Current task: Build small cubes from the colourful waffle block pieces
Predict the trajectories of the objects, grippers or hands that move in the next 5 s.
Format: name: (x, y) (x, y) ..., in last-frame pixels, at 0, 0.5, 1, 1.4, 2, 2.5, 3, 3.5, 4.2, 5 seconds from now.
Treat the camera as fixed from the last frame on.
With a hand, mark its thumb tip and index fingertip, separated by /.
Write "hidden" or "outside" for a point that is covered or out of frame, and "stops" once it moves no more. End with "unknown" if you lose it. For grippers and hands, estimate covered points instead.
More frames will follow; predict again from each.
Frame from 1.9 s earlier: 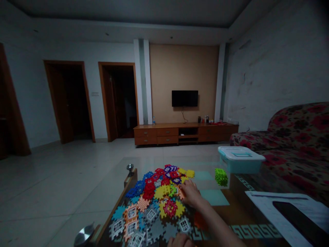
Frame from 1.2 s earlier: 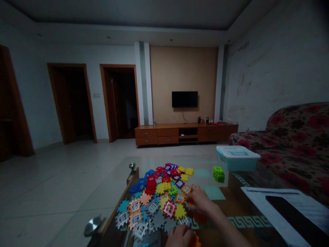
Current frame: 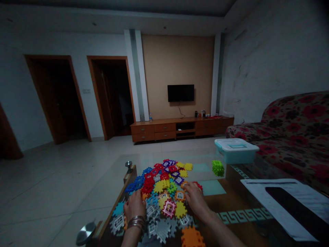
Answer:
stack of orange waffle pieces: (192, 238) (192, 238) (196, 241) (197, 242) (199, 242) (201, 243) (203, 240) (196, 235) (192, 231) (196, 233)
orange waffle piece: hidden (200, 210) (200, 211) (202, 211) (200, 206) (200, 230) hidden hidden hidden hidden
left hand: (141, 202)/(142, 193) (149, 198)/(148, 192) outside/(192, 231) outside/(192, 230) outside/(191, 218) outside/(189, 218) outside/(190, 218) outside/(193, 218) (196, 243)/(192, 214) outside/(189, 216)
right hand: (187, 195)/(181, 190) (199, 201)/(192, 197) (201, 209)/(196, 206) (208, 222)/(200, 206) (202, 204)/(196, 199) (204, 238)/(196, 227) outside/(201, 220) outside/(188, 223) outside/(185, 220) (204, 241)/(192, 215)

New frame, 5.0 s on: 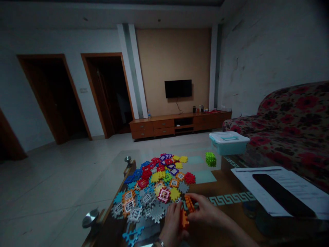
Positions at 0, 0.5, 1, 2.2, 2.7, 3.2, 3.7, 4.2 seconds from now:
stack of orange waffle pieces: (186, 214) (177, 220) (187, 220) (185, 218) (176, 218) (179, 216) stops
left hand: (182, 242)/(181, 202) (178, 245)/(171, 199) (178, 215)/(169, 201) (180, 239)/(177, 207) (184, 230)/(171, 196) (179, 238)/(168, 199) (175, 237)/(169, 198) (181, 238)/(174, 201)
right hand: (191, 219)/(182, 200) (181, 235)/(172, 212) (186, 201)/(185, 195) (190, 230)/(180, 208) (176, 239)/(166, 210) (190, 242)/(182, 218) (192, 241)/(183, 209) (178, 244)/(174, 202)

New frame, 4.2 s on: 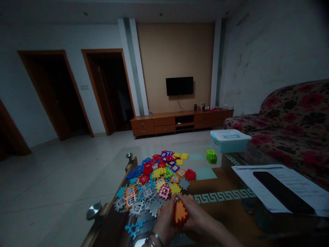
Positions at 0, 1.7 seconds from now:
left hand: (181, 231)/(175, 196) (182, 241)/(172, 194)

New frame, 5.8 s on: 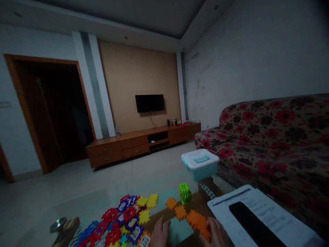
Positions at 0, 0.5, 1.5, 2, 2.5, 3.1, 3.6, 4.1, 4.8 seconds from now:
stack of orange waffle pieces: (199, 223) (199, 219) (194, 217) (198, 213) (198, 211) (198, 212) (198, 210) (202, 210) (199, 212)
left hand: (165, 246)/(169, 224) (170, 206)/(175, 200) (179, 212)/(178, 203) (199, 214)/(193, 203) (198, 215)/(192, 198) (199, 224)/(191, 196) (195, 215)/(192, 195) (200, 214)/(196, 191) (196, 218)/(195, 211)
right hand: (207, 234)/(206, 228) (204, 227)/(201, 213) (195, 210)/(194, 198) (209, 213)/(205, 206) (211, 215)/(204, 204) (207, 220)/(199, 204) (208, 219)/(199, 203) (209, 217)/(200, 201) (208, 217)/(198, 200)

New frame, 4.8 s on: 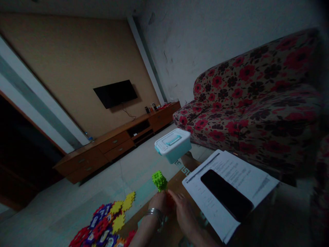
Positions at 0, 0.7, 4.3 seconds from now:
red waffle piece: (131, 237) (131, 237) outside
left hand: (169, 207)/(169, 199) (171, 204)/(168, 193) outside
right hand: (178, 204)/(167, 190) (177, 203)/(167, 196) outside

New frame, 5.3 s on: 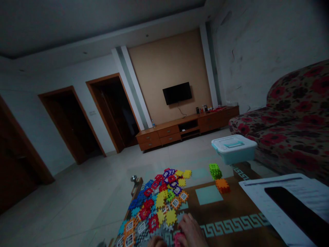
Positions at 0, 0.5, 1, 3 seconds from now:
pink window waffle piece: (178, 239) (182, 246) (185, 244) hidden
right hand: (184, 242)/(178, 233) outside/(178, 234) (191, 223)/(187, 215) (183, 230)/(177, 227)

